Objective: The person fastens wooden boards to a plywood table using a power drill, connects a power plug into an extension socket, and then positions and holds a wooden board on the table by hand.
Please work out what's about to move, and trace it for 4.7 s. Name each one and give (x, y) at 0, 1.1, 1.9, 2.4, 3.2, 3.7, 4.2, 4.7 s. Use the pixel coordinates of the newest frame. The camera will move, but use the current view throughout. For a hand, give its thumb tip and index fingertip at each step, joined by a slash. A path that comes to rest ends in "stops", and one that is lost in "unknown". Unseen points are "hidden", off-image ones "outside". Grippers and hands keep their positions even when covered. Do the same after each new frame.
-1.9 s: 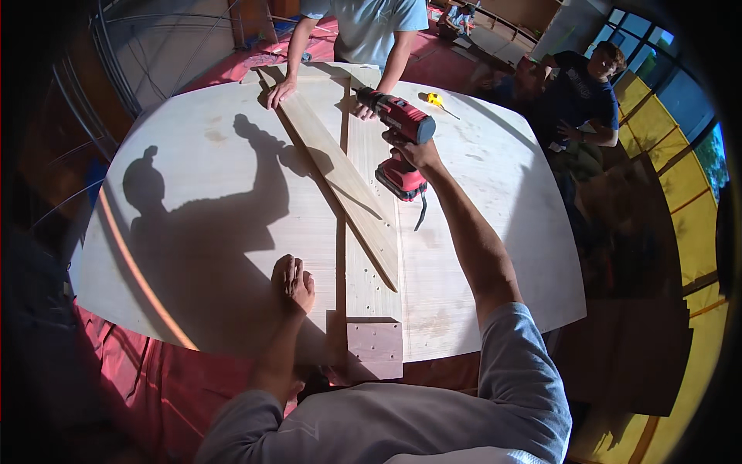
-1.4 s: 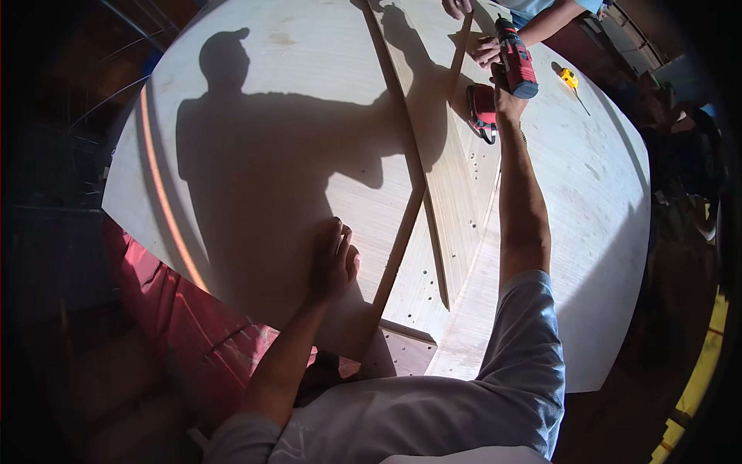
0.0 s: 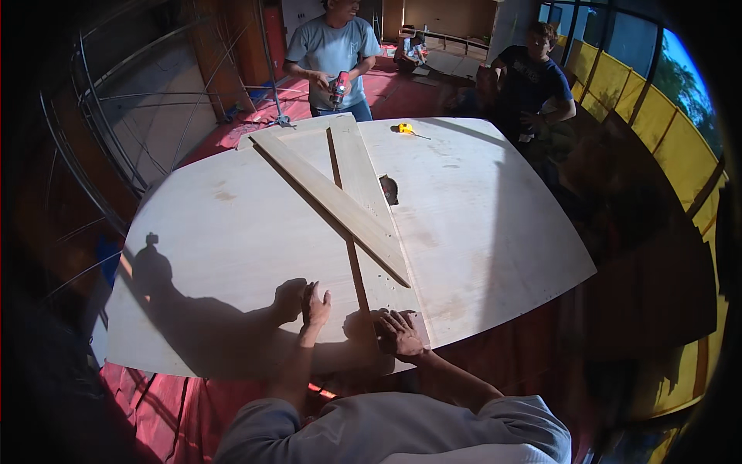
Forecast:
left hand: (326, 293)/(316, 282) (240, 356)/(227, 341) (242, 365)/(223, 344) (243, 365)/(224, 343) (218, 358)/(213, 343) (238, 361)/(224, 340) unknown
right hand: (380, 338)/(381, 318) (388, 318)/(391, 303) unknown

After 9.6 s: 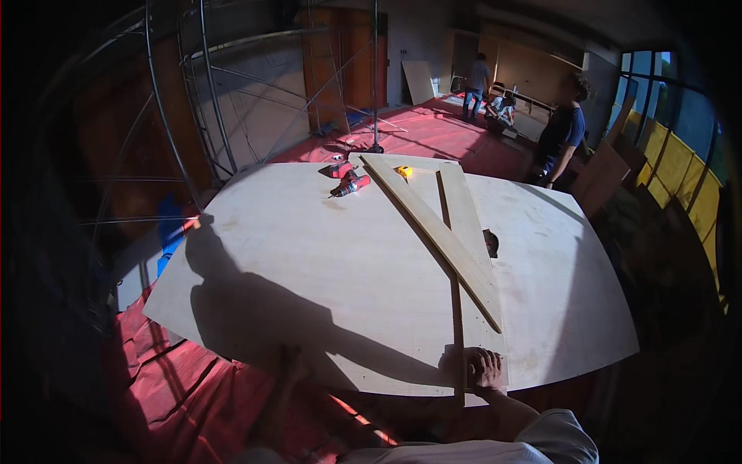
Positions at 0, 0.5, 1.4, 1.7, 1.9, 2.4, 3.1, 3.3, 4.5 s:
left hand: (307, 362)/(300, 345) (301, 360)/(294, 349) (304, 374)/(290, 350) (308, 373)/(292, 349) (293, 367)/(284, 348) (307, 377)/(289, 349) stops

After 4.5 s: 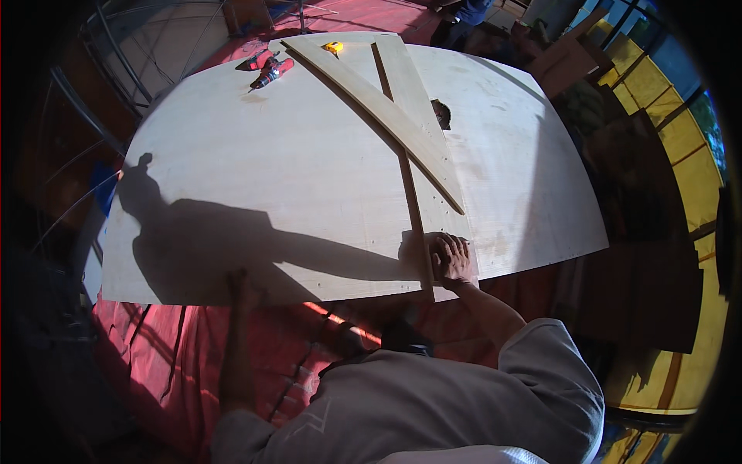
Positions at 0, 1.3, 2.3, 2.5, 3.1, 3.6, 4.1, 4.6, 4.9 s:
left hand: (265, 293)/(244, 270) (155, 392)/(162, 377) (127, 404)/(125, 400) (106, 381)/(108, 383) (99, 239)/(103, 232) (118, 189)/(119, 190) (164, 126)/(168, 127) (203, 115)/(204, 116) (216, 116)/(217, 117)
right hand: (437, 255)/(440, 238) (136, 322)/(136, 301) (90, 285)/(93, 283) (98, 248)/(101, 249) (107, 222)/(107, 222) (118, 126)/(119, 125) (164, 88)/(166, 85) (196, 87)/(198, 88) (192, 85)/(194, 86)

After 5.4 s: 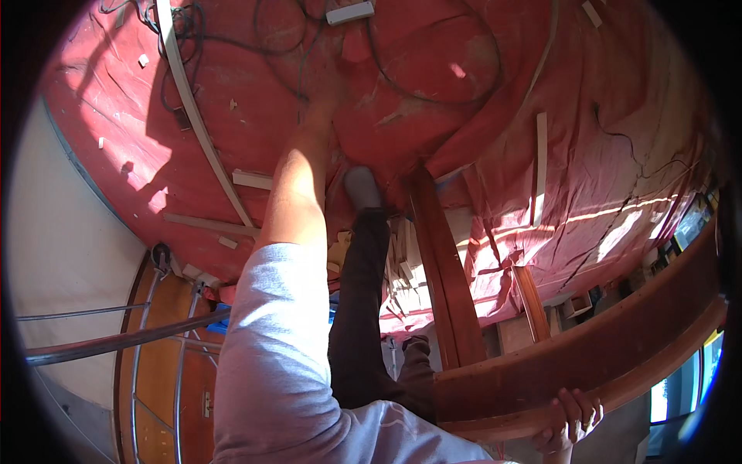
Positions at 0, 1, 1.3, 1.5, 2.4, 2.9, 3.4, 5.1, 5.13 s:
white extension socket strip: (350, 13) (426, 199) (447, 175) (455, 163) (273, 20) (226, 239) hidden hidden hidden
left hand: (343, 67)/(335, 51) (419, 208)/(417, 210) (434, 169)/(434, 190) (438, 147)/(438, 169) outside/(283, 38) (223, 214)/(238, 220) unknown
right hand: (550, 429)/(558, 405) (532, 420)/(543, 404) (531, 401)/(543, 394) (534, 397)/(541, 386) (531, 382)/(542, 365) (539, 386)/(549, 369) (536, 386)/(541, 370) (587, 120)/(591, 119) (589, 120)/(592, 118)

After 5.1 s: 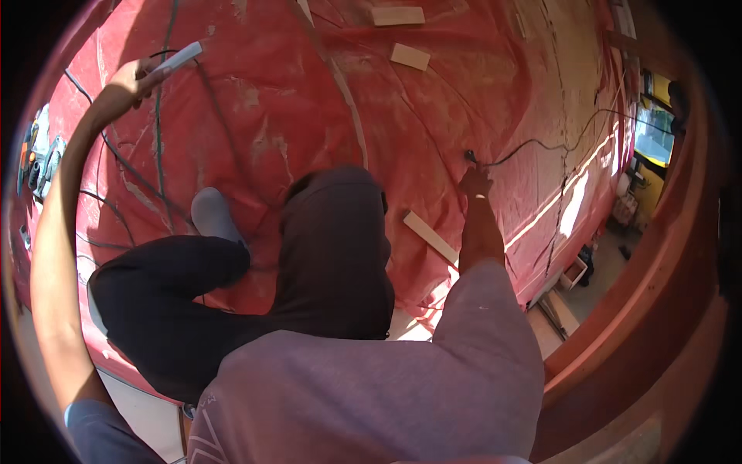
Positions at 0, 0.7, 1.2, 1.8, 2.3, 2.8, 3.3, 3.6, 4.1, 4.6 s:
white extension socket strip: (174, 61) (155, 87) (134, 122) (100, 376) outside hidden hidden hidden outside outside
black power plug with cord: (470, 155) (428, 136) (304, 65) outside outside outside outside outside outside outside
left hand: (167, 69)/(156, 82) (73, 99)/(78, 114) (116, 127)/(157, 144) (75, 384)/(126, 367) unknown
right hand: (467, 177)/(473, 169) (426, 145)/(427, 134) (292, 76)/(304, 51) outside outside outside unknown

